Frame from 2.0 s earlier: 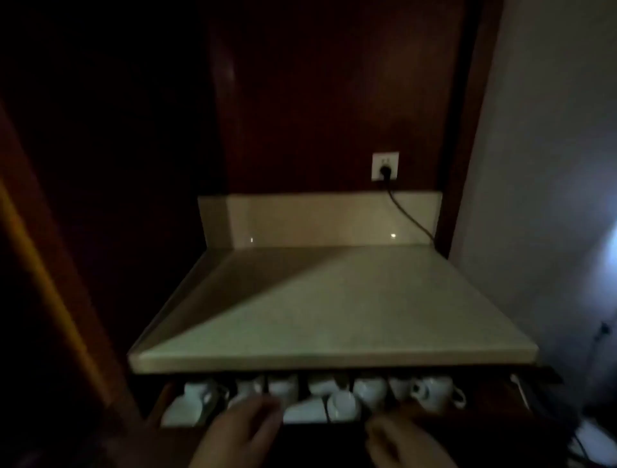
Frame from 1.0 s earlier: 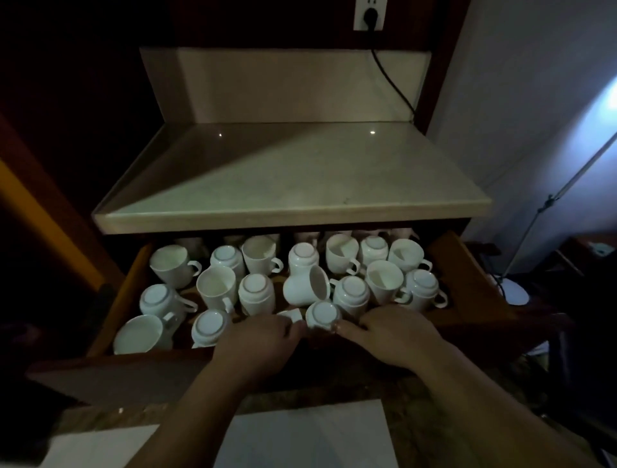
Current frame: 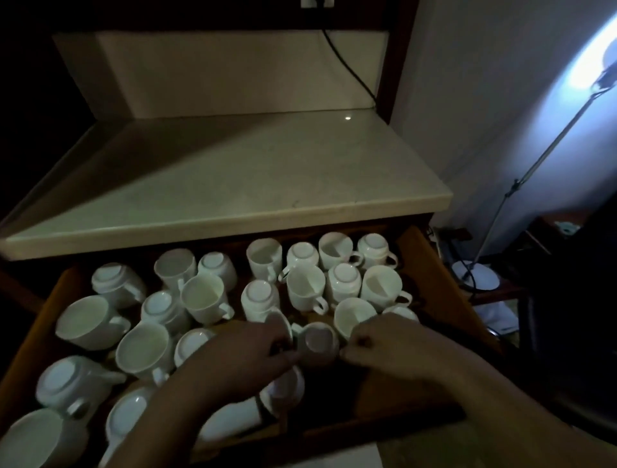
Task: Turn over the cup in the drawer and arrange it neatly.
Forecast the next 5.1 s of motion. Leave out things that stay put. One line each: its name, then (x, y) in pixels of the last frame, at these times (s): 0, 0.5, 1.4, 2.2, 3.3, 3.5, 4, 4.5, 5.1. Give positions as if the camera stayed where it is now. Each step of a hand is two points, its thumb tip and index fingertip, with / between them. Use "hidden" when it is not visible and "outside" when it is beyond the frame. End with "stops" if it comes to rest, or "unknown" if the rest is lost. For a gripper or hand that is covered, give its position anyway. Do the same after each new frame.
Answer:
white ceramic cup: (373, 249) (373, 249) (377, 248) (363, 274) (358, 260) (361, 257) (353, 244) stops
white ceramic cup: (335, 249) (335, 249) (342, 243) (329, 262) (324, 268) (325, 267) (321, 249) stops
left hand: (300, 352)/(291, 351) (357, 278)/(353, 267) (350, 265)/(342, 246) (339, 280)/(328, 254) (334, 276)/(312, 248) (335, 275)/(313, 249) (328, 256)/(303, 245) (180, 303)/(175, 297) (167, 339)/(175, 313)
right hand: (340, 350)/(358, 360) (374, 288)/(377, 258) (374, 260)/(380, 241) (363, 254)/(364, 257) (366, 245)/(366, 248) (360, 269)/(367, 260) (357, 251)/(362, 239) (221, 291)/(227, 266) (187, 323)/(211, 311)

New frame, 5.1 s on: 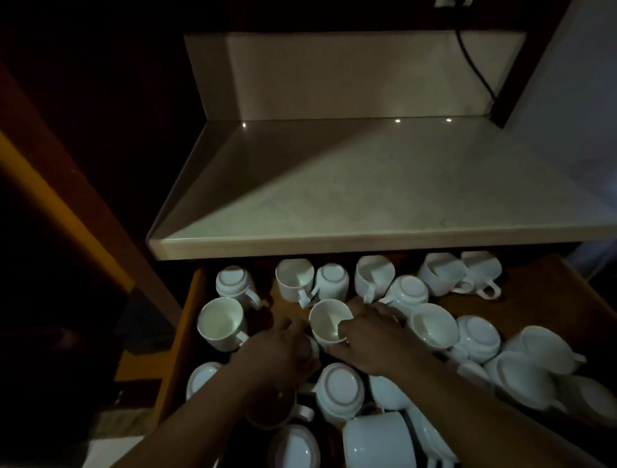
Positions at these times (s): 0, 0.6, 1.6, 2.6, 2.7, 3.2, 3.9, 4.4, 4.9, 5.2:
white ceramic cup: (236, 285) (236, 285) (239, 288) (261, 296) (258, 287) (274, 289) (249, 308) (259, 295) (238, 278) (233, 277)
white ceramic cup: (294, 278) (294, 278) (294, 278) (294, 278) (294, 278) (294, 278) (294, 278) (294, 279) (282, 279) (272, 278)
left hand: (321, 362)/(308, 329) (345, 302)/(338, 272) (239, 294)/(236, 270) (266, 314)/(245, 273) (258, 306)/(231, 267) (250, 333)/(239, 289) (242, 329)/(236, 278) (262, 311)/(252, 281) (245, 291)/(246, 278) (242, 291)/(243, 278)
right hand: (330, 343)/(343, 331) (369, 295)/(380, 261) (286, 303)/(284, 277) (283, 279)/(287, 274) (273, 271)/(276, 280) (266, 298)/(287, 261) (258, 331)/(248, 286) (295, 299)/(308, 274) (289, 287)/(292, 274) (275, 284)/(285, 271)

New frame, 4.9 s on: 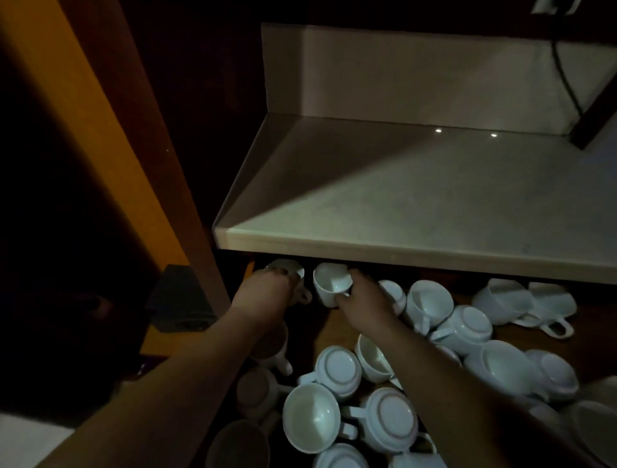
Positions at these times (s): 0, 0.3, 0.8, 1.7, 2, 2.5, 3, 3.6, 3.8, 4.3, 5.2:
white ceramic cup: (332, 283) (321, 281) stops
white ceramic cup: (390, 296) (390, 296) (390, 296) (390, 296) (390, 296) (384, 296) (399, 297) (403, 299) (397, 302) (385, 305) (365, 283)
white ceramic cup: (428, 304) (428, 304) (428, 304) (428, 304) (428, 304) (428, 304) (428, 304) (428, 304) (428, 304) (427, 308) (413, 296)
left hand: (297, 291)/(297, 278) (294, 290)/(294, 277) (299, 292)/(296, 273) (398, 372)/(384, 325) (403, 355)/(395, 335) (401, 309)/(389, 289) (409, 306)/(377, 269) (422, 320)/(402, 280) (419, 330)/(386, 283) (400, 332)/(381, 274) (379, 307)/(374, 286)
right hand: (341, 293)/(344, 280) (327, 288)/(337, 276) (326, 289)/(336, 279) (381, 345)/(379, 333) (398, 340)/(397, 338) (419, 320)/(430, 280) (421, 296)/(422, 269) (391, 309)/(403, 281) (413, 300)/(419, 283) (419, 319)/(437, 283) (409, 312)/(428, 283)

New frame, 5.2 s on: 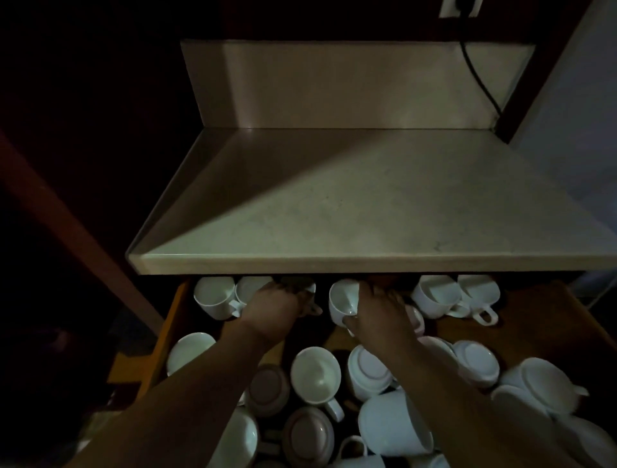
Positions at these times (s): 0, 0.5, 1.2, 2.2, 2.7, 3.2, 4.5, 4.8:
white ceramic cup: (478, 293) (478, 293) (478, 293) (452, 293) (411, 292) stops
white ceramic cup: (436, 295) (436, 295) (436, 295) (411, 290) (371, 290) stops
white ceramic cup: (346, 300) (332, 294) stops
white ceramic cup: (475, 364) (475, 364) (475, 364) (475, 364) (475, 364) (475, 364) (491, 315) (496, 335)
left hand: (311, 316)/(309, 294) (297, 318)/(302, 298) (440, 332)/(416, 303) (421, 309)/(425, 290) (379, 309)/(384, 294) (394, 311)/(389, 297) (510, 299)/(501, 308) (530, 355)/(507, 321)
right hand: (342, 317)/(361, 286) (334, 306)/(349, 283) (490, 317)/(501, 304) (465, 304)/(461, 289) (424, 305)/(421, 291) (421, 304)/(417, 286) (527, 323)/(516, 303) (517, 344)/(499, 311)

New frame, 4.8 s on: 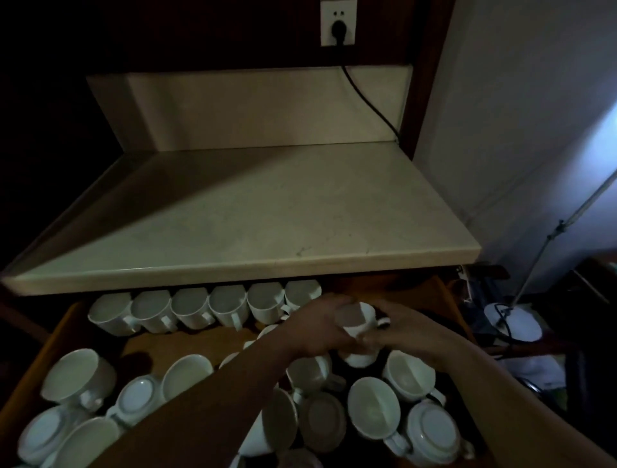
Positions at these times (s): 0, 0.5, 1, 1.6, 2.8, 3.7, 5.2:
white ceramic cup: (358, 331) (352, 305) (341, 296) stops
white ceramic cup: (78, 379) (78, 379) (78, 379) (78, 379) (78, 379) (75, 379) (67, 363)
white ceramic cup: (187, 377) (187, 377) (187, 377) (187, 377) (183, 382) (171, 391) (128, 349)
left hand: (369, 347)/(361, 316) (298, 314)/(301, 302) (315, 307)/(319, 290) (279, 316)/(280, 301) (178, 391)/(166, 376) (58, 409)/(84, 352) (73, 394)/(95, 343)
right hand: (359, 337)/(352, 308) (345, 316)/(354, 296) (329, 310)/(339, 291) (325, 309)/(335, 289) (188, 388)/(200, 342) (167, 403)/(172, 355) (105, 373)/(134, 318)

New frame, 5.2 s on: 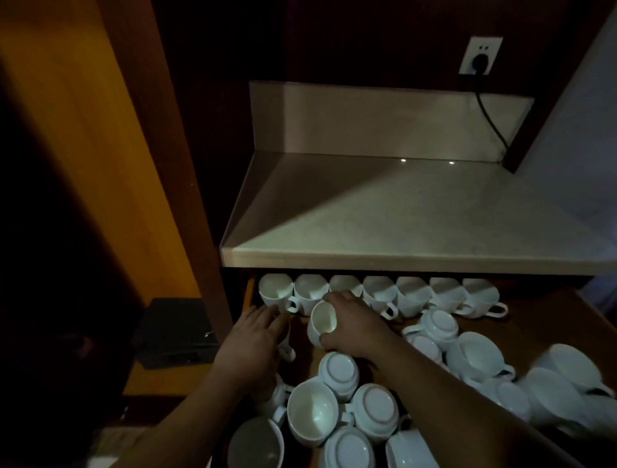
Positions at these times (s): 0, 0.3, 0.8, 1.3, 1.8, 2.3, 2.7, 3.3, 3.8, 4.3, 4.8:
white ceramic cup: (274, 330) (273, 325) (273, 311) (272, 310) (286, 320) stops
white ceramic cup: (325, 322) (320, 324) (313, 317) (314, 318) stops
white ceramic cup: (338, 373) (338, 373) (338, 373) (338, 373) (342, 370) (347, 371) (361, 327) (349, 312) (368, 319) (379, 332) (366, 332)
white ceramic cup: (424, 349) (424, 349) (424, 349) (424, 349) (410, 361) (408, 364) (409, 357) (420, 328) (450, 314) (447, 315) (433, 340)
left hand: (280, 358)/(286, 316) (277, 361)/(287, 329) (288, 328)/(291, 315) (301, 329)/(300, 304) (370, 376)/(370, 350) (374, 382)/(370, 361) (369, 341)/(358, 303) (361, 309)/(360, 306) (387, 331)/(361, 284) (388, 355)/(379, 307) (380, 348)/(366, 307)
right hand: (320, 340)/(325, 296) (320, 340)/(331, 299) (309, 332)/(323, 301) (317, 328)/(323, 305) (412, 369)/(406, 335) (411, 377)/(395, 332) (407, 373)/(409, 332) (426, 326)/(427, 312) (477, 325)/(430, 307) (450, 324)/(438, 301) (439, 373)/(428, 311)

